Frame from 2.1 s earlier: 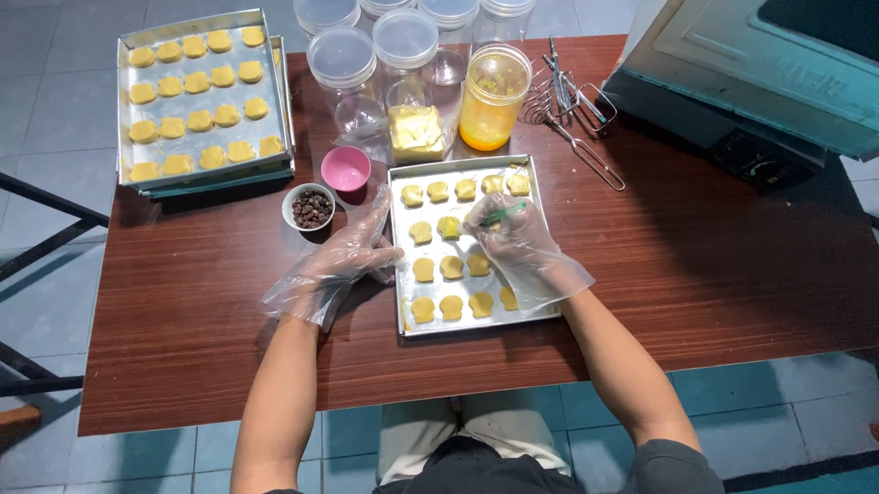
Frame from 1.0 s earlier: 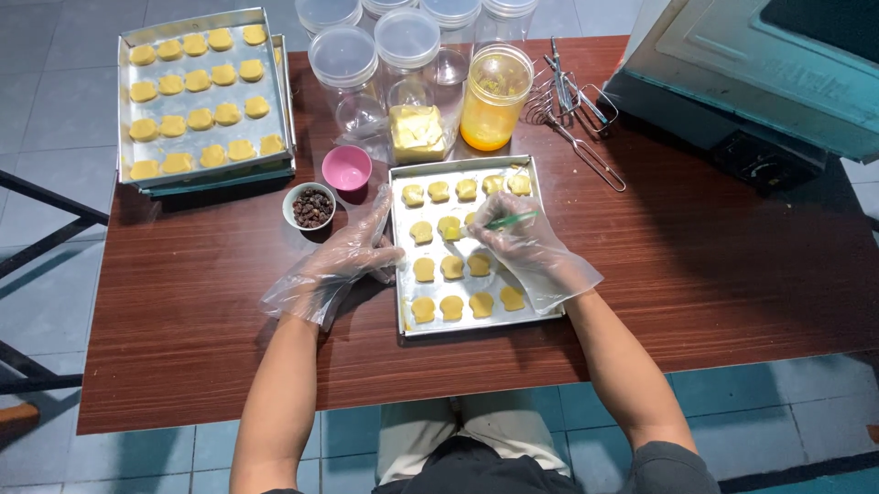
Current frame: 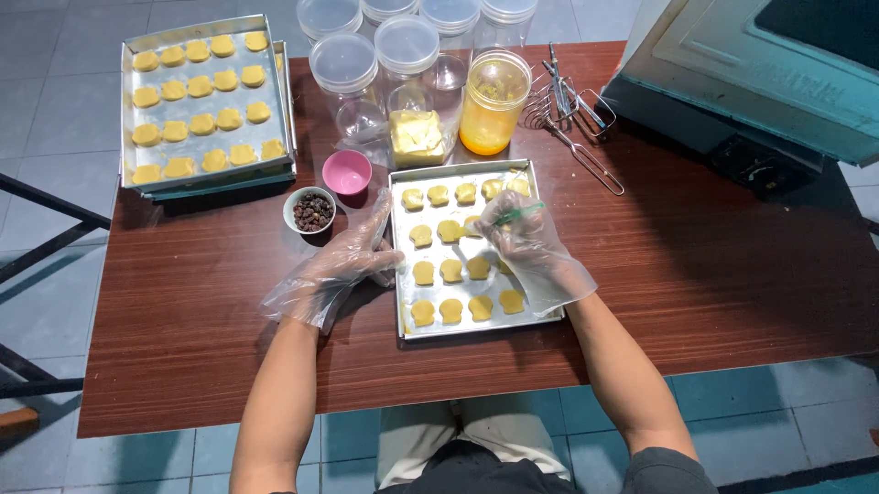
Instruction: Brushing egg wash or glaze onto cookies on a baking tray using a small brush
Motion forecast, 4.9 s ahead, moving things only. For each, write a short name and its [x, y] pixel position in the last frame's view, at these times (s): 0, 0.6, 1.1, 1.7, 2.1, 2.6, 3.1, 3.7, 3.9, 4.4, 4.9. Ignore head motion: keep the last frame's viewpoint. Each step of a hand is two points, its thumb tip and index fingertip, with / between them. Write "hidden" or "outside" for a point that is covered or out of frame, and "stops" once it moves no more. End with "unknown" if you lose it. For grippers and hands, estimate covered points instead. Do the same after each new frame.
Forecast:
small green-handled pastry brush: [500, 220] [496, 217] [501, 212] [499, 209] [491, 215] [494, 215] [496, 207] [499, 214] [512, 204] [487, 223] [492, 224]
right hand: [484, 223]/[483, 226] [484, 225]/[491, 220] [476, 213]/[484, 210] [473, 210]/[483, 204] [464, 221]/[478, 214] [461, 220]/[482, 218] [468, 215]/[480, 205] [478, 215]/[486, 208] [477, 207]/[491, 201] [460, 226]/[463, 220] [469, 235]/[471, 229]

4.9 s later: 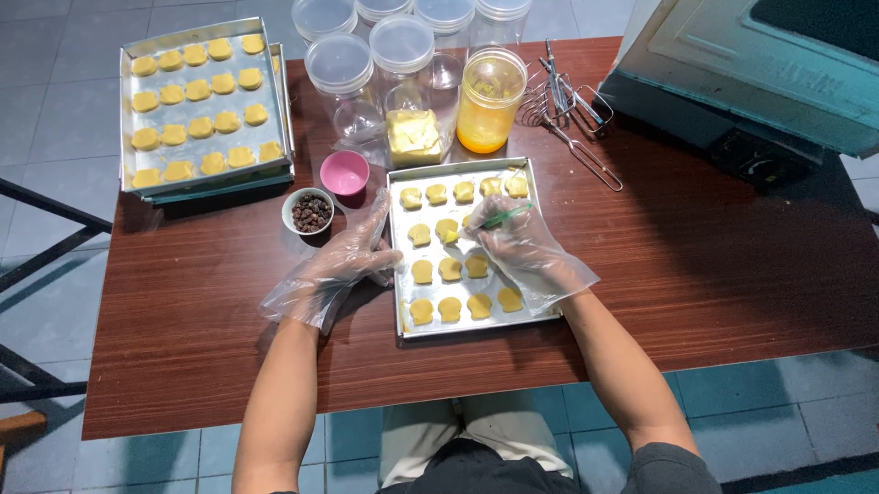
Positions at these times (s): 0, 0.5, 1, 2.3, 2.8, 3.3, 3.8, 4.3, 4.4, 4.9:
right hand: [467, 234]/[469, 228] [462, 230]/[464, 225] [479, 235]/[478, 226] [470, 221]/[469, 213] [487, 221]/[485, 213] [470, 227]/[469, 221] [468, 229]/[466, 222] [466, 236]/[465, 229] stops

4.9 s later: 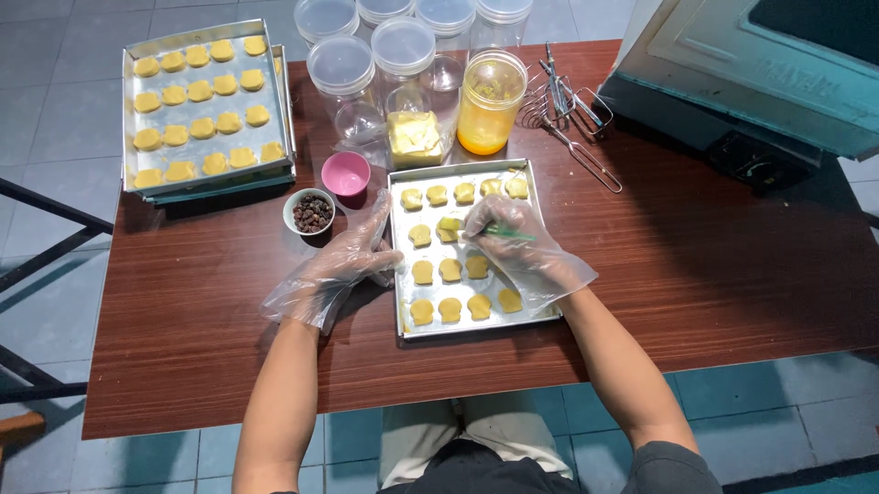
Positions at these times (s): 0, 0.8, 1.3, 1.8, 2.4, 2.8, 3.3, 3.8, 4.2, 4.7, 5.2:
small green-handled pastry brush: [488, 231] [491, 225] [484, 204] [499, 196] [495, 201] [492, 205] [490, 209] [485, 211] [491, 209] [502, 205] [481, 220]
right hand: [467, 237]/[468, 232] [469, 233]/[470, 222] [454, 217]/[462, 204] [470, 203]/[482, 194] [466, 209]/[475, 199] [465, 214]/[473, 204] [461, 225]/[466, 211] [449, 228]/[456, 215] [461, 218]/[470, 207] [471, 215]/[478, 202] [457, 237]/[456, 226]

